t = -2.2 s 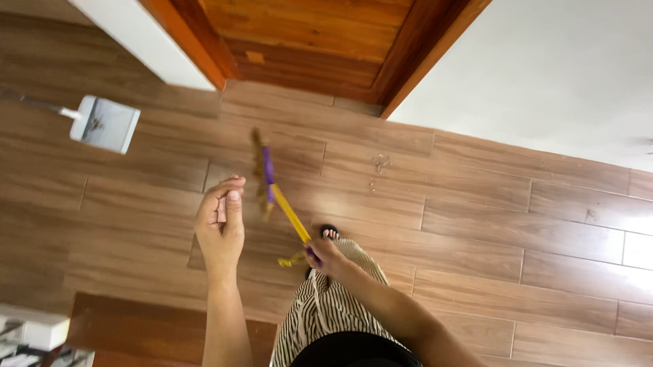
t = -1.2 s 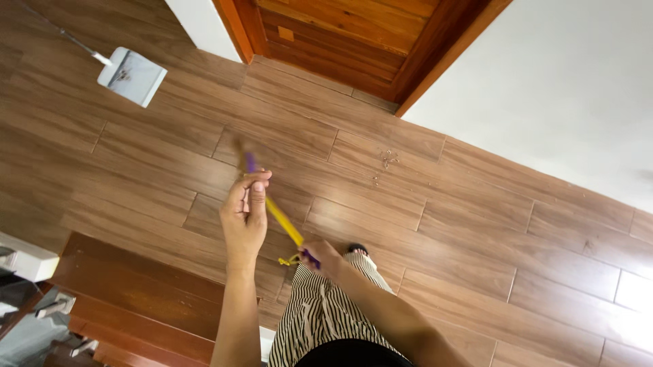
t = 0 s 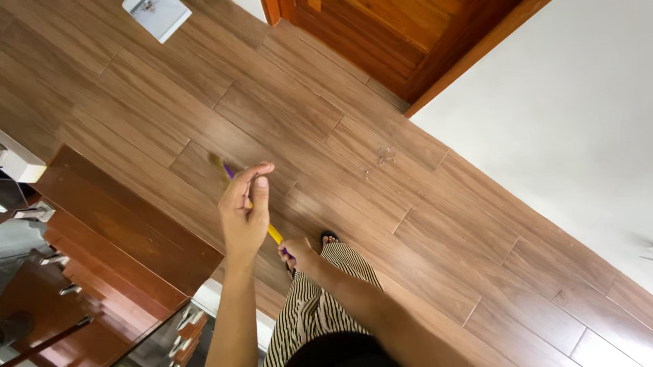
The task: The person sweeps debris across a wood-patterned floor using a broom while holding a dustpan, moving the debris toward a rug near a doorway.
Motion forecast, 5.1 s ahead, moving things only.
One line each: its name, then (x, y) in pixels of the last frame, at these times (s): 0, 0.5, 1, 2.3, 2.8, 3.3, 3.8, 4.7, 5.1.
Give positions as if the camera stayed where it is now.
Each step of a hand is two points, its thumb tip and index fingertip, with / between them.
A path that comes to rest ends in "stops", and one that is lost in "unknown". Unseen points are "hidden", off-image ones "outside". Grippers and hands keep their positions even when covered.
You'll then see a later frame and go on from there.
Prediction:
broom with yellow handle and purple-banded bristles: (233, 175) (348, 172) (230, 274) (311, 177) (428, 206) (336, 180) (427, 222) (422, 215) (349, 139)
left hand: (262, 179)/(267, 169) (202, 200)/(207, 188) (188, 225)/(191, 214) (264, 216)/(271, 206) (323, 203)/(331, 196) (359, 203)/(367, 196) (350, 197)/(358, 192) (387, 187)/(391, 187) (354, 127)/(358, 125)
right hand: (280, 248)/(282, 252) (352, 221)/(351, 222) (266, 291)/(267, 294) (322, 217)/(323, 219) (415, 244)/(415, 246) (335, 229)/(333, 232) (405, 255)/(406, 258) (407, 241)/(410, 243) (345, 199)/(348, 204)

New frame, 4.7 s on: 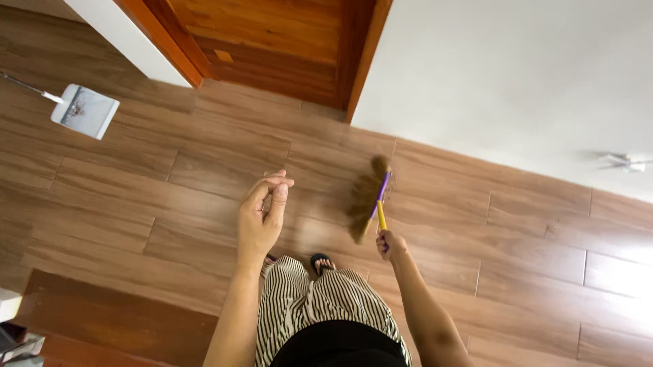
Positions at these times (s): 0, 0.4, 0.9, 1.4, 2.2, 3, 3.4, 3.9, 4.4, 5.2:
broom with yellow handle and purple-banded bristles: (379, 202) (284, 160) (303, 162) (240, 133) (304, 141) (343, 152) (381, 154) (378, 169) (365, 158) (374, 171)
left hand: (284, 184)/(292, 184) (242, 146)/(248, 143) (171, 119)/(182, 121) (118, 90)/(132, 90) (130, 51)/(142, 54) (265, 66)/(272, 72) (334, 92)/(340, 99) (371, 112)/(376, 118) (356, 118)/(363, 123) (338, 154)/(344, 154)
right hand: (375, 231)/(378, 232) (300, 214)/(305, 217) (311, 196)/(311, 198) (255, 195)/(255, 196) (274, 162)/(276, 164) (330, 186)/(328, 189) (343, 201)/(339, 201) (368, 207)/(364, 209) (332, 213)/(332, 215) (353, 225)/(356, 227)

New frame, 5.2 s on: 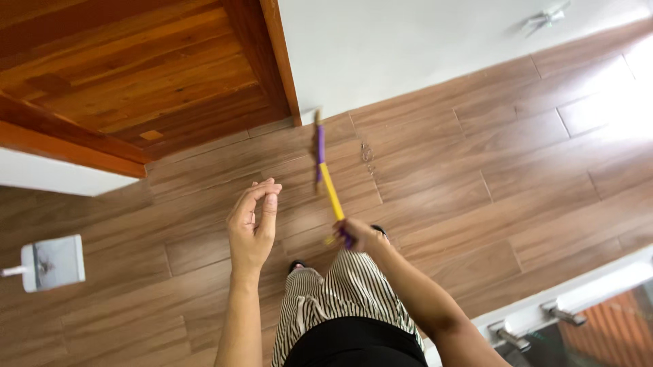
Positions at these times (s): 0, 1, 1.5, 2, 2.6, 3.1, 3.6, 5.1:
broom with yellow handle and purple-banded bristles: (323, 168) (345, 185) (313, 259) (325, 234) (348, 333) (336, 254) outside (377, 183)
left hand: (274, 194)/(280, 190) (333, 260)/(330, 254) (309, 296)/(307, 289) (310, 326)/(307, 315) outside outside outside (369, 278)/(369, 271)
right hand: (336, 226)/(340, 226) (396, 225)/(399, 226) (354, 271)/(355, 274) (380, 279)/(385, 278) (378, 312)/(380, 311) (396, 296)/(397, 299) (392, 366)/(394, 364) (407, 207)/(410, 207)

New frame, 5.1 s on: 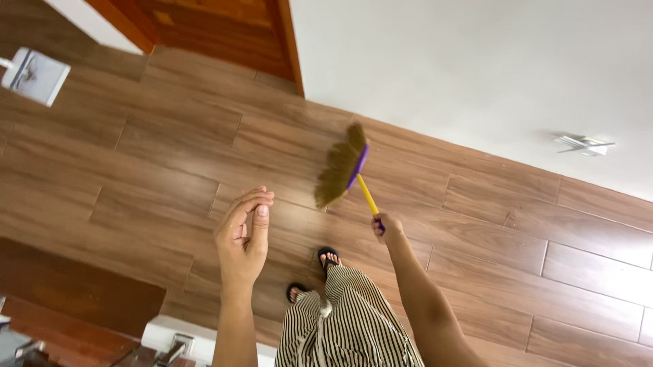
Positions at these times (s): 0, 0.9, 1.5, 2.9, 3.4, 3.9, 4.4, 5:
broom with yellow handle and purple-banded bristles: (358, 175) (352, 150) (293, 145) (355, 180) (349, 154) (380, 188) (425, 167) (456, 269)
left hand: (264, 203)/(270, 199) (287, 141)/(290, 138) (294, 121)/(299, 118) (295, 124)/(301, 123) (336, 125)/(341, 123) (359, 135)/(364, 136) (416, 160)/(420, 162) (427, 171)/(430, 174)
right hand: (370, 212)/(372, 214) (353, 196)/(354, 198) (290, 197)/(290, 201) (353, 229)/(352, 232) (338, 230)/(334, 233) (368, 234)/(368, 236) (424, 269)/(431, 261) (422, 276)/(422, 277)

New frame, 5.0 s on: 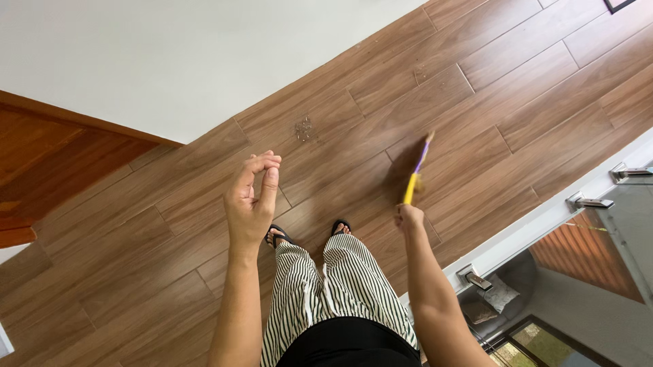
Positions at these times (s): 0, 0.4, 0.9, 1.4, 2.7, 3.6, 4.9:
broom with yellow handle and purple-banded bristles: (414, 175) (357, 145) (396, 175) (398, 103) (445, 91) (457, 66) (387, 95)
left hand: (274, 169)/(280, 167) (291, 171)/(296, 168) (312, 151)/(316, 147) (363, 72)/(368, 72) (404, 29)/(407, 26) (417, 25)/(419, 21) (398, 4)/(400, 7)
right hand: (397, 204)/(398, 205) (381, 198)/(384, 201) (392, 203)/(394, 205) (407, 175)/(407, 177) (450, 124)/(454, 124) (468, 105)/(472, 109) (431, 126)/(430, 126)

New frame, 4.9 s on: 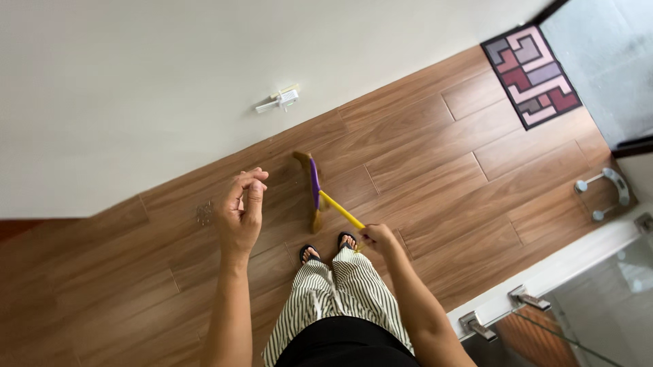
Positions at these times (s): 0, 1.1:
broom with yellow handle and purple-banded bristles: (321, 194) (474, 112)
left hand: (260, 182)/(266, 180) (469, 88)/(472, 86)
right hand: (360, 230)/(360, 230) (470, 184)/(475, 176)

